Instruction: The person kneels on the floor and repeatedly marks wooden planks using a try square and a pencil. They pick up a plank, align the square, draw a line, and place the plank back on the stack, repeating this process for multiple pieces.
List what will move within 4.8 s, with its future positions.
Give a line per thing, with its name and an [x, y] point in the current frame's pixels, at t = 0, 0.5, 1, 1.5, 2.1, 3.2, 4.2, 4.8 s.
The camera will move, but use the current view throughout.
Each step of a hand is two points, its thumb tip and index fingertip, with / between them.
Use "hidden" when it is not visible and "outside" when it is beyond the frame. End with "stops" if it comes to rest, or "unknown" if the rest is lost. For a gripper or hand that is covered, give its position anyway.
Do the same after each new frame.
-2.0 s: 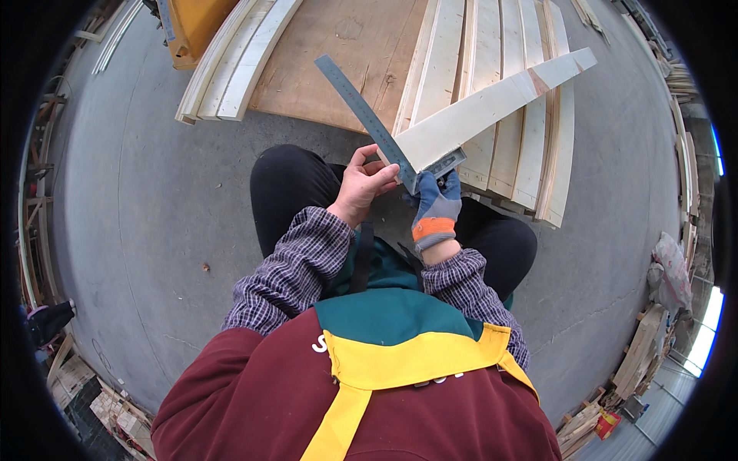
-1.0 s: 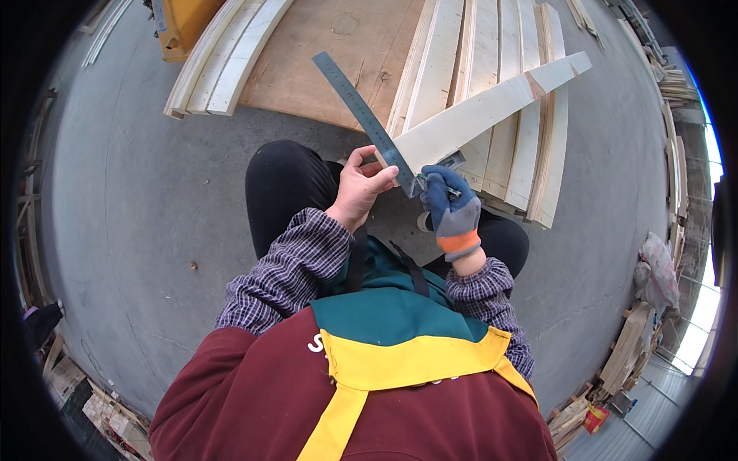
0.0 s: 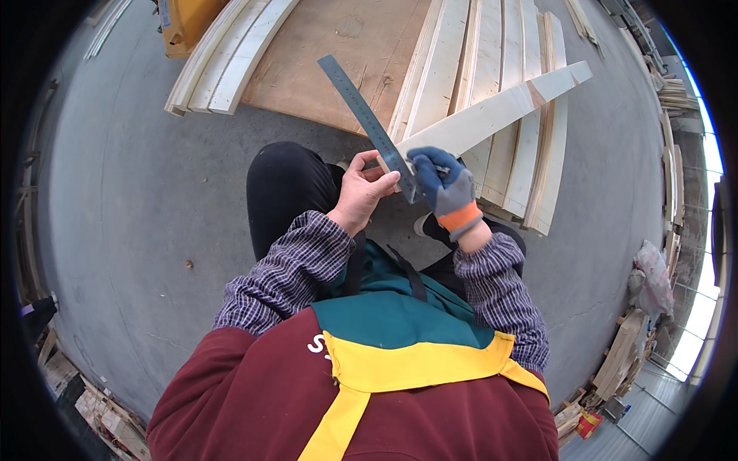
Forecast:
metal try square: [383, 142] [382, 144] [378, 145] [516, 132] [531, 158] stops
green pencil: [435, 167] [437, 164] [481, 180] [530, 205] [531, 221] hidden hidden [493, 224]
pale wooden plank with brown patches: [496, 113] [496, 112] [507, 104] [498, 99] [504, 106] [430, 54] [459, 43] [459, 43]
plain pale wooden plank: [254, 44] [254, 44] [254, 44] [254, 44] [254, 44] [254, 44] [270, 10] [283, 8]
left hand: [397, 173]/[382, 155] [396, 174]/[382, 155] [389, 171]/[378, 155] [381, 146]/[383, 147] [366, 167]/[369, 166] [370, 218]/[367, 211] [220, 114]/[218, 119] [233, 94]/[238, 95]
right hand: [418, 159]/[412, 154] [421, 160]/[419, 161] [447, 169]/[474, 160] [534, 187]/[550, 196] [516, 194]/[541, 207] [429, 79]/[439, 80] [454, 223]/[475, 202] [463, 237]/[481, 217]

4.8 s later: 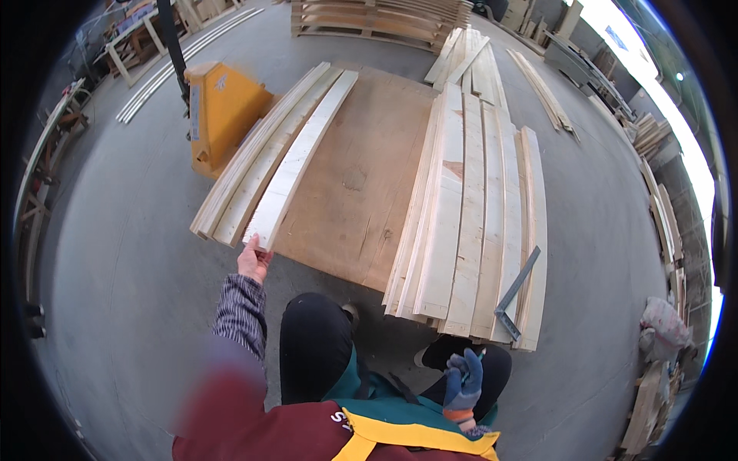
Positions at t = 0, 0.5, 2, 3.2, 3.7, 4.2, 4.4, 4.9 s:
metal try square: [513, 289] [513, 289] [513, 289] [511, 288] [509, 289] [430, 323] [448, 346] [358, 364]
green pencil: [480, 356] hidden hidden [524, 307] [496, 322] [445, 346] [496, 365] [426, 385]
plain pale wooden plank: [300, 156] [255, 291] [475, 272] [461, 258] [447, 266] [447, 271] [455, 280] [455, 280]
left hand: [254, 234]/[258, 235] [198, 396]/[204, 377] [380, 379]/[383, 370] [359, 332]/[354, 318] [340, 330]/[352, 325] [336, 320]/[342, 312] [330, 318]/[335, 310] [360, 347]/[369, 351]
right hand: [454, 370]/[469, 352] [361, 320]/[366, 299] [478, 265]/[494, 269] [504, 318]/[516, 300] [504, 320]/[509, 303] [433, 363]/[425, 353] [453, 384]/[459, 375] [407, 418]/[393, 420]

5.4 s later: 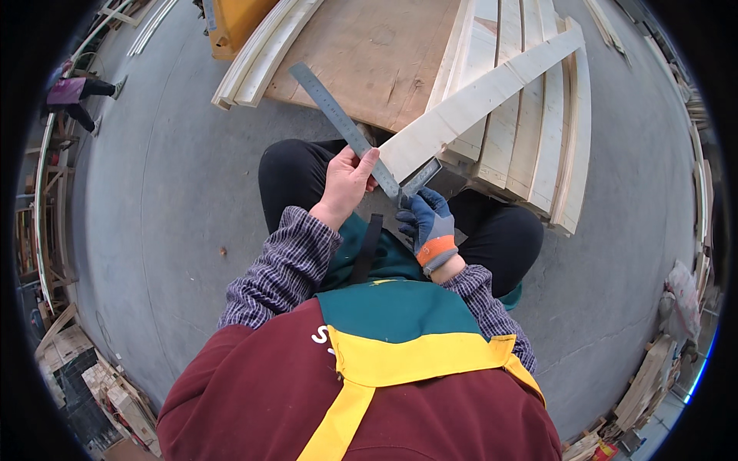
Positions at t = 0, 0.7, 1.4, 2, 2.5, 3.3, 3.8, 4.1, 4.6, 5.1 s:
metal try square: [360, 144] [372, 148] [380, 129] [234, 155] [315, 198] [293, 182] [293, 182] [299, 180] [281, 168] [230, 117]
plain pale wooden plank: [484, 96] [478, 98] [444, 107] stops
left hand: [375, 149]/[376, 158] [378, 174]/[384, 163] [372, 133]/[374, 129] [238, 163]/[238, 169] [336, 229]/[329, 233] [356, 218]/[352, 213] [293, 196]/[294, 197] [311, 213]/[300, 209] [290, 194]/[285, 192] [215, 122]/[222, 107]
right hand: [415, 195]/[415, 189] [419, 179]/[417, 174] [420, 199]/[417, 194] [411, 229]/[414, 228] [430, 239]/[431, 240] [421, 245]/[423, 248] [413, 248]/[414, 251] [408, 248]/[409, 248] [401, 240]/[401, 240] [395, 231]/[392, 216]

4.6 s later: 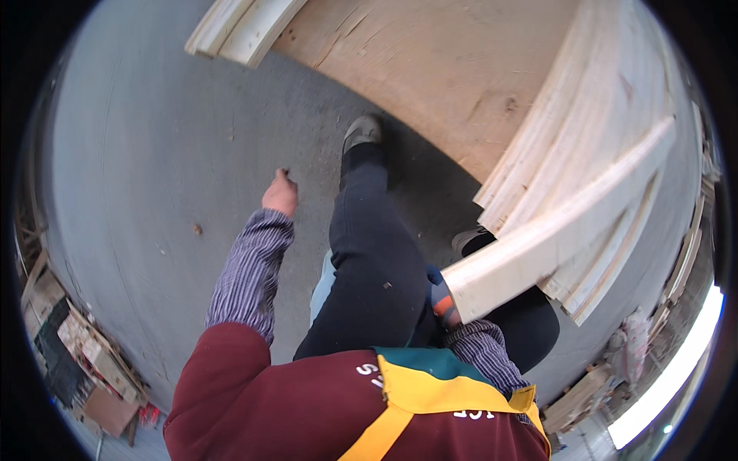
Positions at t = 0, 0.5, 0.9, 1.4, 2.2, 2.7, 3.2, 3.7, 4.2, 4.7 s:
metal try square: [285, 173] outside [500, 413] [496, 387] [524, 451] [521, 382] [503, 392] [482, 355] [480, 346] [476, 344]
green pencil: hidden hidden hidden [420, 325] [519, 327] [517, 323] [515, 319] hidden hidden hidden
plain pale wooden plank: [571, 227] [571, 227] [571, 227] [571, 227] [571, 227] [571, 227] [571, 227] [607, 237] [601, 233] [598, 227]
left hand: [288, 181]/[281, 176] [166, 297]/[170, 256] [442, 281]/[445, 263] [445, 283]/[457, 268] [492, 324]/[507, 299] [482, 279]/[483, 235] [442, 262]/[433, 221] [459, 269]/[458, 235] [446, 279]/[438, 225] [447, 274]/[436, 223]
right hand: [418, 275]/[415, 268] [436, 329]/[436, 305] [485, 304]/[479, 290] [495, 278]/[493, 262] [508, 325]/[512, 313] [493, 290]/[473, 278] [491, 309]/[504, 310] [491, 301]/[489, 280] [486, 296]/[483, 280] [485, 303]/[482, 284]

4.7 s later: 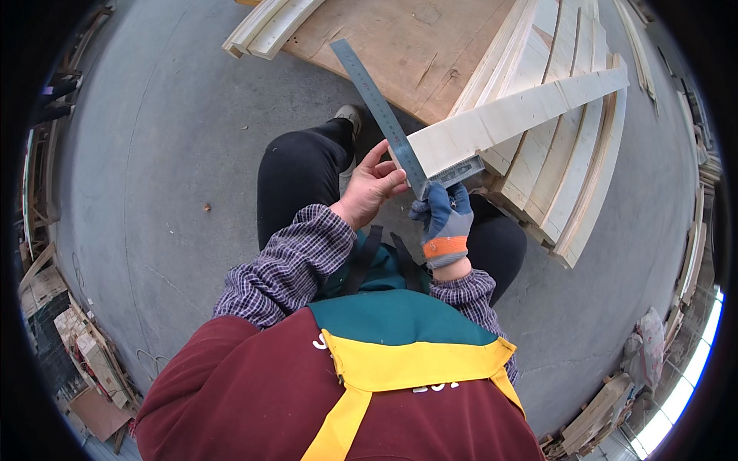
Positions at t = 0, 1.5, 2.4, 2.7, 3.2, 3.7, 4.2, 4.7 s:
metal try square: [394, 134] [393, 130] [389, 132] [388, 130] [383, 124] [383, 125] [388, 122] [505, 197]
green pencil: hidden [451, 202] [466, 195] [461, 186] [449, 149] [444, 138] hidden hidden
plain pale wooden plank: [521, 112] [522, 109] [524, 110] [523, 109] [524, 109] [528, 107] [533, 109] [565, 105]
left hand: [403, 173]/[391, 140] [399, 159]/[396, 142] [411, 162]/[404, 144] [412, 162]/[404, 145] [414, 163]/[406, 145] [413, 162]/[405, 145] [406, 159]/[396, 140] [391, 142]/[398, 141]
right hand: [435, 182]/[434, 177] [435, 182]/[434, 175] [453, 181]/[445, 175] [447, 174]/[440, 170] [426, 142]/[424, 140] [422, 129]/[418, 130] [432, 194]/[428, 169] [529, 198]/[553, 188]

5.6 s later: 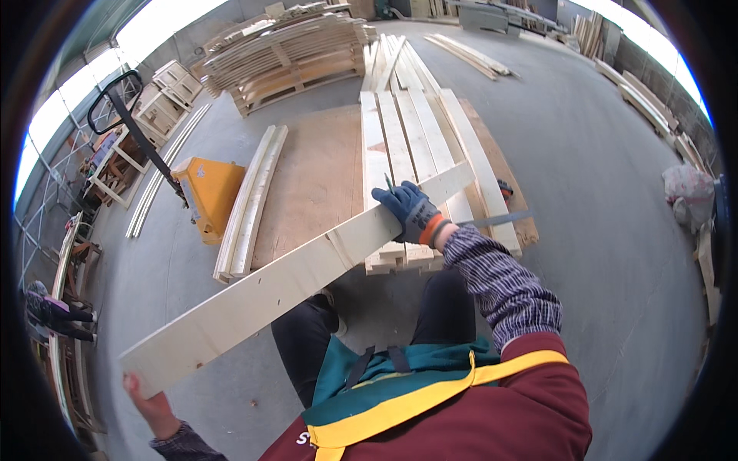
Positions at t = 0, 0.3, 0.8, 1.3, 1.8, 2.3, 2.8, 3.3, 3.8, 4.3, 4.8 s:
metal try square: [492, 220] [492, 220] [492, 220] [492, 220] [445, 216] [391, 203] [283, 250] [296, 245] [303, 248] stops
green pencil: [390, 184] [398, 110] [415, 167] [422, 193] [440, 202] [465, 214] [379, 268] hidden hidden hidden hidden
plain pale wooden plank: [323, 259] [226, 131] [426, 148] [411, 177] [405, 202] [403, 202] [397, 204] stops
left hand: [122, 374]/[125, 354] [52, 329]/[51, 279] [366, 313]/[344, 291] [367, 296]/[357, 276] [356, 282]/[349, 272] [347, 279]/[350, 272] [353, 266]/[354, 260] [349, 271]/[346, 262] [359, 281]/[354, 269] stops
right hand: [389, 230]/[375, 191] [340, 188]/[372, 110] [430, 85]/[436, 92] [395, 214]/[418, 189] [459, 249]/[470, 227] [448, 239]/[443, 218] [384, 278]/[367, 275] [382, 277]/[380, 278] stops

